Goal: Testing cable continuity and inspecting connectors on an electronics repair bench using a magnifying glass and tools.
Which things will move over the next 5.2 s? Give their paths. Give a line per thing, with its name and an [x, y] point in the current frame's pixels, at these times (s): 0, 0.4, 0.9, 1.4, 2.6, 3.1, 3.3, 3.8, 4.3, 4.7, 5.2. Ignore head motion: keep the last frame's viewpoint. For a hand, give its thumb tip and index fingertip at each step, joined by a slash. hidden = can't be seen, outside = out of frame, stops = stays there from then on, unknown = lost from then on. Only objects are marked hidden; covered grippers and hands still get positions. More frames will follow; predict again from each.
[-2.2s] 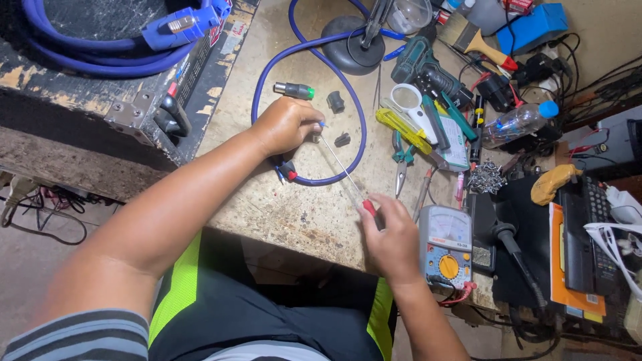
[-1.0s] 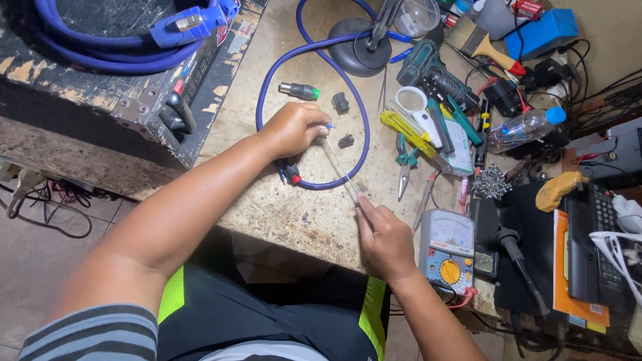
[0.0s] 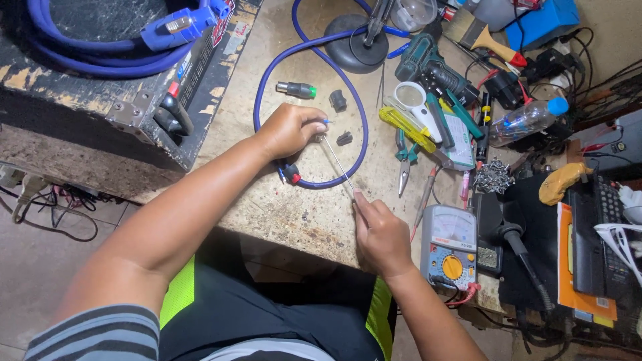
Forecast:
red and black screwdriver: [356, 199] [358, 200] [363, 192] [378, 154] hidden hidden hidden hidden hidden hidden hidden
thin blue cable: [260, 92] [260, 95] [260, 86] [261, 69] [272, 60] stops
silver metal connector: [319, 135] [319, 138] [324, 135] [339, 124] [347, 108] [345, 108] [344, 110] [341, 115] [349, 107] [348, 113] [342, 114]
left hand: [324, 128]/[329, 122] [326, 128]/[330, 122] [329, 123]/[332, 116] [332, 117]/[324, 108] [325, 104]/[326, 107] [324, 103]/[326, 107] [324, 104]/[325, 108] [325, 105]/[328, 109] [330, 109]/[331, 113] [336, 111]/[335, 113] [333, 111]/[335, 118]
right hand: [355, 209]/[353, 194] [364, 206]/[358, 192] [368, 201]/[364, 186] [363, 158]/[374, 138] [356, 113]/[361, 98] [355, 113]/[360, 99] [351, 117]/[360, 100] [343, 121]/[354, 105] [360, 111]/[365, 104] [359, 110]/[361, 102] [355, 110]/[352, 107]

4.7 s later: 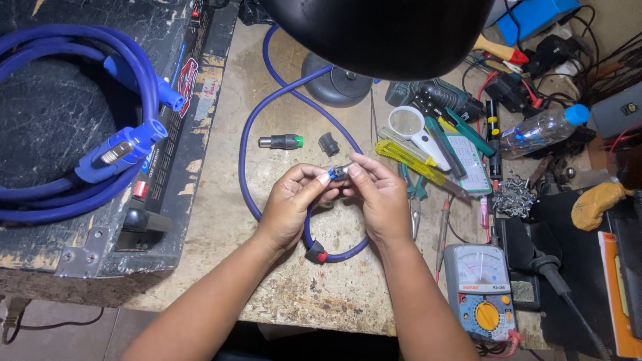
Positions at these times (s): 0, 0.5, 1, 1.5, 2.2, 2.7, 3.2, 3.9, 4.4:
silver metal connector: [341, 172] [334, 173] [324, 149] [318, 145] [303, 137] hidden hidden hidden [318, 145]
white magnifying glass: [416, 134] [416, 134] [414, 135] [413, 128] [396, 136] [340, 182] [343, 184] [354, 188] [355, 190]
left hand: [327, 175]/[326, 175] [324, 174]/[327, 179] [315, 156]/[324, 136] [308, 137]/[314, 131] [295, 132]/[301, 121] [295, 129]/[308, 129] [303, 141]/[311, 129] [313, 149]/[325, 137] [311, 148]/[323, 137]
right hand: [353, 166]/[354, 153] [348, 165]/[345, 160] [419, 148]/[423, 135] [413, 139]/[420, 126] [375, 157]/[399, 128] [332, 195]/[343, 164] [337, 197]/[348, 167] [345, 200]/[357, 172] [348, 204]/[358, 173]

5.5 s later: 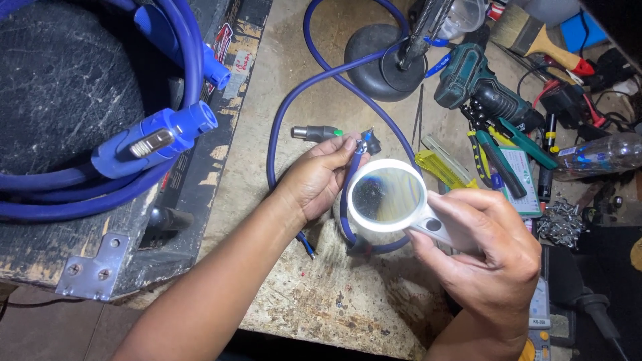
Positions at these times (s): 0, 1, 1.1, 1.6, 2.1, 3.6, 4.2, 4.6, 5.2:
red and black screwdriver: [443, 264] [443, 264] [443, 264] [443, 264] [443, 264] [443, 264] [452, 279] [461, 269] [461, 267]
silver metal connector: [362, 143] [365, 141] [366, 141] [366, 147] [373, 149] [354, 139] [364, 160] [372, 170] [381, 184]
white magnifying glass: [405, 206] [407, 205] [408, 205] [407, 207] [407, 209] [416, 166] [413, 171] stops
left hand: [355, 144]/[359, 132] [356, 148]/[360, 137] [357, 148]/[361, 136] [359, 150]/[366, 138] [364, 152]/[365, 136] [342, 123]/[353, 119] [361, 139]/[379, 138] [371, 153]/[393, 150] [376, 177]/[397, 164]
right hand: [409, 224]/[434, 194] [408, 226]/[435, 195] [409, 225]/[435, 196] [410, 228]/[435, 196] [410, 229]/[437, 198] [418, 185]/[438, 166] [456, 283]/[452, 258] [469, 294]/[466, 262] [471, 284]/[458, 257]

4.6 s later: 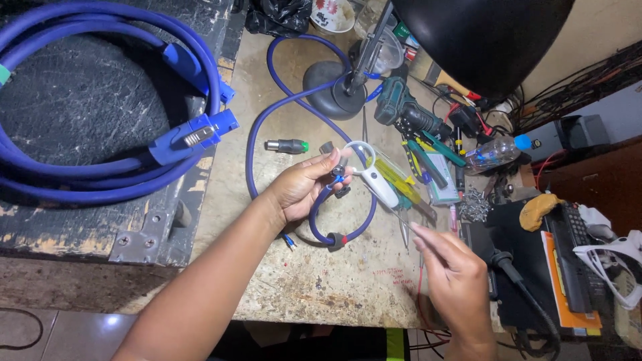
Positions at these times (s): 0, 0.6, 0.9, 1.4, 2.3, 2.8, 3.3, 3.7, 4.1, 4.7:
red and black screwdriver: [409, 225] [408, 221] [403, 222] [394, 214] [402, 220] [398, 212] [404, 212] [372, 217] hidden hidden
silver metal connector: [338, 168] [346, 178] [347, 182] [343, 186] [345, 186] [347, 185] [342, 177] [338, 166] [334, 160] [332, 158]
left hand: [337, 154]/[351, 153] [343, 171]/[356, 163] [347, 176]/[360, 168] [349, 176]/[356, 172] [350, 169]/[355, 170] [351, 167]/[356, 170] [344, 161]/[349, 160] [333, 149]/[335, 144] [328, 145]/[326, 137] [329, 146]/[329, 137]
right hand: [417, 246]/[412, 223] [417, 237]/[406, 220] [416, 240]/[405, 222] [400, 229]/[397, 211] [394, 221]/[395, 216] [398, 214]/[398, 212] [404, 219]/[406, 215] [368, 218]/[370, 208] [332, 176]/[340, 168] [345, 172]/[341, 175]

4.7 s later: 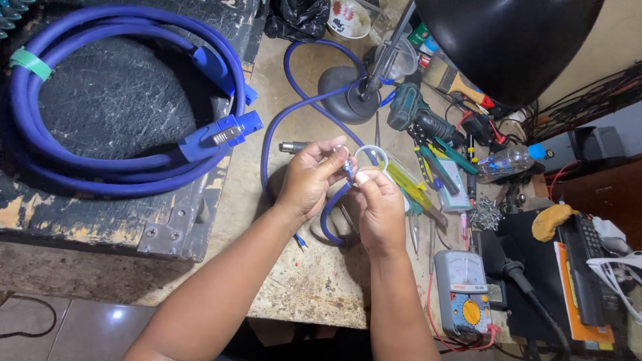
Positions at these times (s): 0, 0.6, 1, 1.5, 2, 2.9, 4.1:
left hand: [344, 149]/[343, 139] [355, 159]/[353, 148] [357, 161]/[354, 151] [355, 160]/[352, 148] [352, 158]/[347, 146] [358, 163]/[352, 151] [352, 159]/[347, 148]
right hand: [359, 174]/[355, 177] [356, 191]/[357, 196] [360, 193]/[356, 196] [357, 188]/[353, 189] [356, 184]/[352, 181] [358, 186]/[359, 183] [357, 183]/[354, 178]

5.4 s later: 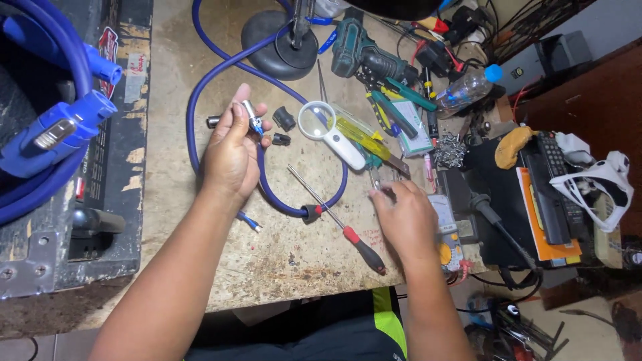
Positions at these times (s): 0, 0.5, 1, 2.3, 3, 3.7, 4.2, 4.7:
thin blue cable: [192, 105] [186, 106] [184, 111] [179, 111] [174, 112] stops
silver metal connector: [250, 111] [258, 116] [261, 116] [259, 114] [259, 115] [265, 119] [256, 116] [255, 117]
green-handled needle-nose pliers: [373, 169] [387, 149] [324, 164] [276, 187] [273, 188] [278, 187] [274, 190] [272, 189]
left hand: [237, 105]/[243, 87] [245, 108]/[254, 94] [246, 108]/[259, 96] [244, 109]/[257, 93] [247, 111]/[255, 93] [250, 115]/[264, 99] [240, 111]/[251, 94] [242, 113]/[254, 97]
right hand: [373, 194]/[382, 188] [392, 152]/[402, 146] [316, 166]/[315, 149] [306, 178]/[305, 214] [301, 181]/[294, 218] [306, 182]/[297, 210] [302, 182]/[296, 217] [301, 185]/[290, 210]

